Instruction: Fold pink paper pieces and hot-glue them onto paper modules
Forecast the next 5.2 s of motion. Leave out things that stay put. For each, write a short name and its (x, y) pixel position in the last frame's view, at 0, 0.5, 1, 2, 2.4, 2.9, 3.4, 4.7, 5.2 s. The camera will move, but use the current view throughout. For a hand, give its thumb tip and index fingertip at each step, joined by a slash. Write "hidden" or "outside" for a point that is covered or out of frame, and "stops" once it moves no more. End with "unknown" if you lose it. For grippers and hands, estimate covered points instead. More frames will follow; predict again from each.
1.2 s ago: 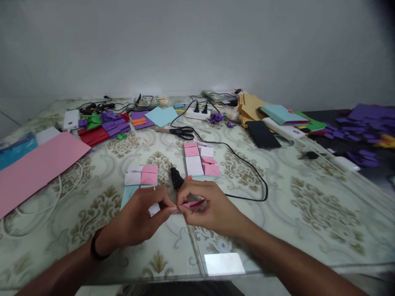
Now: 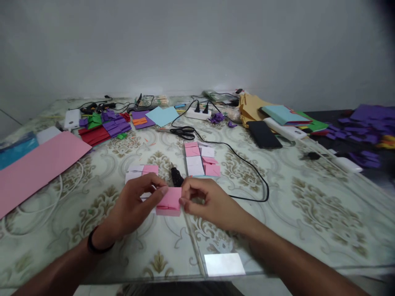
small folded pink paper piece: (169, 201) (172, 207) (164, 200) (177, 210) (182, 190) (175, 183) (176, 178) (178, 187) (178, 184)
left hand: (165, 189)/(166, 196) (166, 194)/(168, 201) (160, 190)/(160, 196) (176, 202)/(174, 207) (170, 188)/(175, 188) (168, 191)/(171, 175) (166, 191)/(169, 175) (167, 192)/(167, 196) (167, 189)/(164, 191)
right hand: (180, 203)/(184, 205) (177, 198)/(180, 202) (187, 201)/(188, 201) (178, 201)/(181, 205) (188, 176)/(191, 180) (184, 188)/(180, 188) (182, 189)/(177, 183) (179, 199)/(175, 190) (179, 190)/(177, 190)

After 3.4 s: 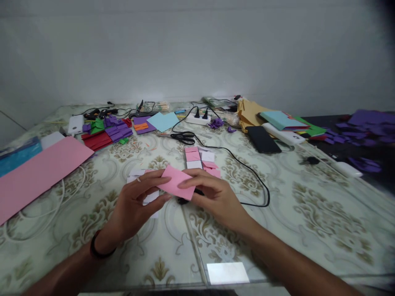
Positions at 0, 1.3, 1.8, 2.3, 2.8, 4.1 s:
small folded pink paper piece: (177, 183) (179, 192) (180, 189) (174, 187) (171, 196) (168, 200)
left hand: (168, 196)/(171, 179) (169, 197)/(169, 200) (169, 194)/(166, 196) (172, 199)/(172, 185) (174, 203)/(176, 203) (170, 198)/(163, 197)
right hand: (184, 194)/(179, 187) (181, 204)/(176, 195) (181, 195)/(178, 194) (181, 194)/(181, 195) (184, 199)/(182, 199) (181, 198)/(184, 202)

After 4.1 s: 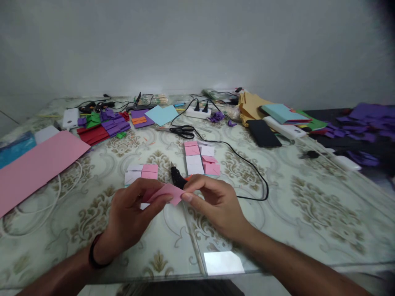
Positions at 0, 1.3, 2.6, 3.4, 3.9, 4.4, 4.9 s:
small folded pink paper piece: (167, 195) (172, 187) (171, 194) (172, 188) (176, 187) stops
left hand: (168, 192)/(161, 192) (169, 186)/(168, 170) (173, 197)/(178, 192) (163, 191)/(167, 180) (167, 189)/(170, 190) (170, 193)/(174, 192) (168, 194)/(172, 196)
right hand: (180, 193)/(183, 197) (175, 189)/(176, 196) (180, 196)/(180, 200) (181, 185)/(183, 190) (182, 190)/(179, 189) (182, 194)/(180, 198) (184, 196)/(181, 199)

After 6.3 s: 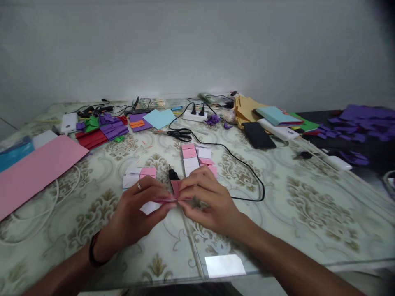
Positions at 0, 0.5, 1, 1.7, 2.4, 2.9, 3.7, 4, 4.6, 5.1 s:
small folded pink paper piece: (173, 196) (172, 195) (169, 209) (169, 199) (169, 206) (169, 197) (176, 189) (175, 191) (174, 190) (172, 189)
left hand: (172, 202)/(171, 200) (164, 194)/(168, 197) (167, 202)/(172, 208) (159, 194)/(162, 197) (169, 202)/(174, 207) (161, 195)/(163, 202) (160, 190)/(172, 193) (163, 193)/(170, 181) (157, 193)/(169, 190) (162, 196)/(164, 189)
right hand: (179, 198)/(180, 203) (180, 193)/(180, 198) (175, 201)/(176, 208) (182, 192)/(182, 198) (177, 200)/(176, 204) (185, 191)/(184, 196) (185, 177)/(175, 169) (179, 187)/(177, 179) (188, 188)/(183, 185) (180, 195)/(176, 186)

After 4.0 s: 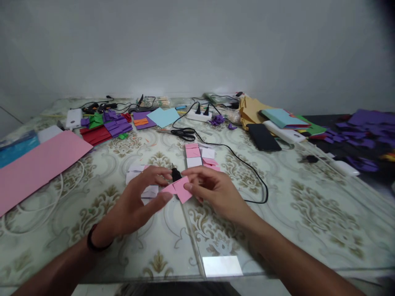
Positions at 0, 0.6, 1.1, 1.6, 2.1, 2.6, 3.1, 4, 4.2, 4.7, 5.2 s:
small folded pink paper piece: (179, 189) (178, 188) (176, 187) (176, 186) (172, 191) (170, 191) (169, 190) (170, 191) (170, 192) (171, 182) (174, 190)
left hand: (167, 190)/(174, 179) (161, 191)/(173, 188) (165, 194)/(168, 187) (168, 193)/(166, 196) (172, 195)/(171, 199) (172, 194)/(170, 199) (172, 195)/(173, 199) (173, 196)/(176, 201) (175, 198)/(177, 200) (167, 184)/(166, 174) (168, 186)/(171, 184)
right hand: (183, 186)/(181, 178) (192, 186)/(187, 183) (185, 193)/(180, 184) (183, 191)/(180, 190) (180, 195)/(180, 196) (181, 195)/(183, 196) (178, 195)/(179, 193) (178, 195)/(178, 196) (180, 195)/(182, 198) (187, 186)/(185, 183) (184, 188)/(179, 183)

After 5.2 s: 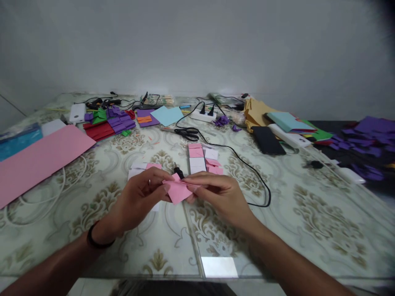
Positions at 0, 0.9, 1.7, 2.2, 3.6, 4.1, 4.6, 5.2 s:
small folded pink paper piece: (178, 189) (185, 190) (182, 190) (181, 190) (185, 203) (185, 199) (180, 198) (178, 206)
left hand: (172, 185)/(175, 182) (161, 189)/(172, 194) (173, 187)/(175, 194) (171, 183)/(172, 199) (176, 200)/(180, 202) (172, 198)/(178, 200) (177, 198)/(175, 200) (176, 204)/(175, 211)
right hand: (188, 187)/(183, 182) (186, 191)/(188, 181) (182, 194)/(183, 191) (182, 194)/(183, 189) (189, 204)/(184, 205) (191, 200)/(191, 206) (185, 198)/(187, 200) (187, 204)/(189, 208)

